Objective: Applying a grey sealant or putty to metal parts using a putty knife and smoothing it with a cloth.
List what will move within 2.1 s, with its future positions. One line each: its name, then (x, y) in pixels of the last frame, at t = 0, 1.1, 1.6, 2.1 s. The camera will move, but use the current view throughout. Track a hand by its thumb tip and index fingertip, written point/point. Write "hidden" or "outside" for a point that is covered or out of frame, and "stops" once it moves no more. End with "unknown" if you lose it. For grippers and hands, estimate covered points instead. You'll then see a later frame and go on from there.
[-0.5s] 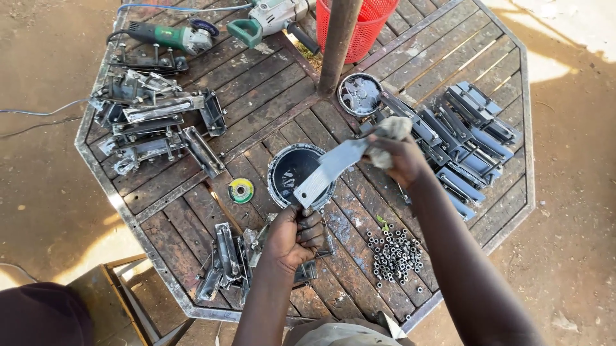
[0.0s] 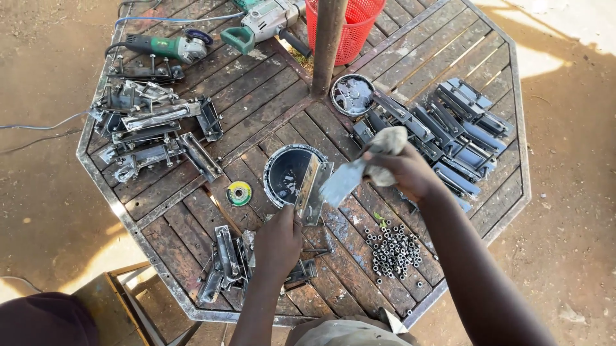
flat grey-painted metal bar: (345, 181) (332, 216) (352, 208) (350, 213)
paint-stained grey cloth: (385, 152) (350, 171) (390, 170) (394, 174)
partly painted metal bracket: (311, 192) (322, 212) (326, 216) (323, 209)
left hand: (295, 214)/(295, 222) (303, 240)/(305, 240) (307, 237)/(306, 243) (305, 234)/(309, 245)
right hand: (367, 160)/(365, 151) (336, 187)/(335, 183) (370, 188)/(367, 177) (368, 189)/(367, 183)

